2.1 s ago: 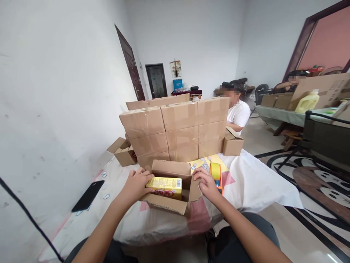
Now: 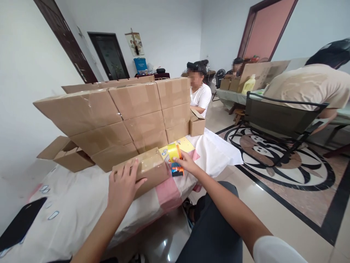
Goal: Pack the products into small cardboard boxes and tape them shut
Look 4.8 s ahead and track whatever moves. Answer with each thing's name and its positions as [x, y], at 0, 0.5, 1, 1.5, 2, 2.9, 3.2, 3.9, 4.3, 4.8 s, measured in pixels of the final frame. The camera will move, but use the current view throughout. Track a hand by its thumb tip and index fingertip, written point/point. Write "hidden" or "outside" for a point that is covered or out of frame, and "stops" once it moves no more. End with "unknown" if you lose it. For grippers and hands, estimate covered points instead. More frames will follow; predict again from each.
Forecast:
tape dispenser with yellow roll: [175, 158] [186, 152] [201, 149] [200, 149] [198, 149] [195, 150] [191, 152] [188, 155] [172, 162] [166, 161]
strip of clear tape: hidden hidden [196, 176] [196, 177] [196, 176] [193, 179] [192, 181] [154, 195] [121, 209] [134, 205]
left hand: [145, 173]/[139, 160] [186, 163]/[186, 167] [197, 183]/[197, 191] [194, 185]/[194, 195] [193, 186]/[193, 195] [190, 185]/[191, 194] [187, 183]/[186, 193] unknown
right hand: [172, 158]/[173, 156] [199, 146]/[182, 153] [213, 137]/[205, 138] [211, 137]/[203, 141] [210, 137]/[203, 142] [209, 138]/[199, 145] [201, 138]/[195, 143] [201, 143]/[194, 154] [169, 148]/[175, 154] [173, 150]/[181, 151]

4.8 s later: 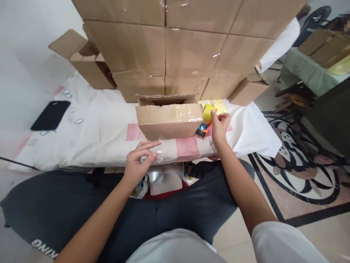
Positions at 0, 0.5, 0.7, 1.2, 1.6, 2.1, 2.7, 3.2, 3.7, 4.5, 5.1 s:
small brown cardboard box: [169, 118] [169, 118] [169, 118] [169, 118] [169, 118] [169, 118] [169, 118] [169, 118] [169, 118] [169, 118] [162, 123]
strip of clear tape: [159, 150] [163, 153] [165, 154] [172, 154] [155, 159] [155, 161] [157, 160] [156, 155] [157, 143] [136, 143] [150, 118]
left hand: [156, 152]/[156, 162] [161, 159]/[161, 165] [162, 157]/[164, 160] [133, 144]/[131, 137] [161, 157]/[163, 154] [159, 151]/[159, 153] [165, 160]/[162, 163] [157, 155]/[160, 164] [157, 149]/[158, 156] [141, 145]/[149, 146] [153, 124]/[148, 109]
right hand: [213, 109]/[220, 115] [170, 152]/[172, 152] [166, 149]/[167, 153] [172, 161]/[170, 162] [152, 181]/[159, 179] [149, 187]/[152, 181] [152, 161]/[157, 158] [158, 159]/[161, 151] [165, 135]/[162, 138] [139, 130]/[144, 132] [151, 101]/[162, 107]

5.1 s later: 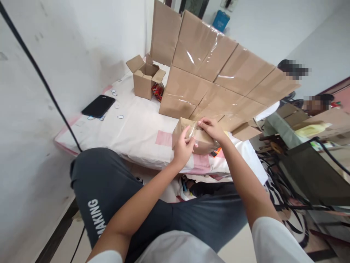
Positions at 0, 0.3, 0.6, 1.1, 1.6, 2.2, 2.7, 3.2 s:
small brown cardboard box: [196, 137] [197, 137] [196, 136] [196, 135] [194, 135] [190, 134] [190, 135] [255, 140]
left hand: [196, 136]/[190, 125] [196, 138]/[194, 129] [196, 140]/[196, 130] [196, 142]/[196, 133] [194, 142]/[196, 133] [192, 147]/[193, 136] [186, 152]/[188, 136] [184, 162]/[185, 149]
right hand: [198, 121]/[199, 126] [196, 122]/[197, 125] [195, 124]/[196, 125] [199, 126]/[193, 118] [194, 124]/[194, 119] [187, 125]/[196, 121] [186, 123]/[195, 127] [206, 137]/[211, 122]

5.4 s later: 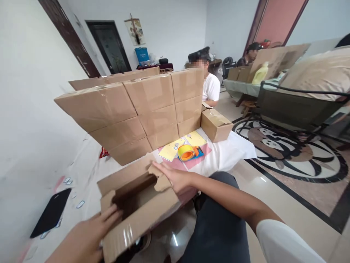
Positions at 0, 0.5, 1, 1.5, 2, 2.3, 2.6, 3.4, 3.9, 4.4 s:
small brown cardboard box: [137, 201] [153, 172] [150, 172] [149, 174] [152, 166] [153, 167] [152, 171] [152, 168] [149, 168] [149, 168]
tape dispenser with yellow roll: [189, 153] [189, 153] [189, 153] [189, 153] [189, 153] [189, 153] [189, 153] [188, 150] [195, 159] [203, 154]
red snack packet: [104, 153] [104, 153] [123, 162] [148, 175] [151, 168] hidden hidden hidden hidden hidden
left hand: [100, 239]/[119, 214] [126, 189]/[127, 177] [107, 144]/[103, 146] [143, 175]/[151, 166] [134, 177]/[137, 161] [135, 182]/[133, 169] [143, 175]/[138, 162] [148, 176]/[145, 170] [186, 158]/[187, 149] [201, 164]/[197, 152]
right hand: [166, 199]/[152, 161] [172, 173]/[162, 152] [171, 168]/[164, 160] [172, 174]/[167, 166] [172, 170]/[165, 153] [167, 156]/[159, 151] [168, 149]/[161, 147] [196, 139]/[195, 144] [214, 149]/[211, 154] [205, 150]/[203, 152]

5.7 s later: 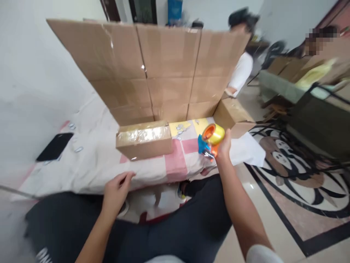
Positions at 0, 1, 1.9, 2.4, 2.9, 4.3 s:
small brown cardboard box: [144, 140] [144, 140] [146, 139] [133, 143] [258, 149] [232, 119]
narrow brown cardboard box: hidden [88, 101] [88, 101] [88, 101] [88, 101] [60, 110]
tape dispenser with yellow roll: [211, 139] [198, 141] stops
strip of clear tape: [134, 175] [126, 131] [124, 124] [124, 124] hidden hidden
left hand: [130, 176]/[132, 177] [107, 157]/[109, 159] [141, 143]/[143, 135] [126, 150]/[128, 144] [238, 144]/[250, 144] [59, 125]/[61, 128]
right hand: [227, 128]/[215, 133] [143, 112]/[152, 120] [178, 141]/[177, 140] [152, 138]/[153, 139] [281, 164]/[275, 166] unknown

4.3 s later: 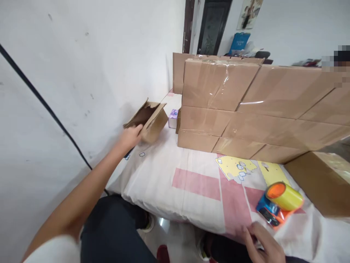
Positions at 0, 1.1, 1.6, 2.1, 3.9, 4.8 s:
narrow brown cardboard box: [149, 121] [222, 202] [213, 190] [219, 188] [220, 196] [227, 199]
tape dispenser with yellow roll: [279, 202] [279, 202] [279, 202] [279, 202] hidden [302, 219]
purple tissue pack: [174, 118] [174, 118] [171, 114] [216, 201] [218, 186] hidden
left hand: [144, 133]/[142, 135] [165, 202]/[168, 194] [175, 116]/[171, 117] [198, 199]/[205, 186] [196, 185]/[213, 168] [224, 211]/[225, 187]

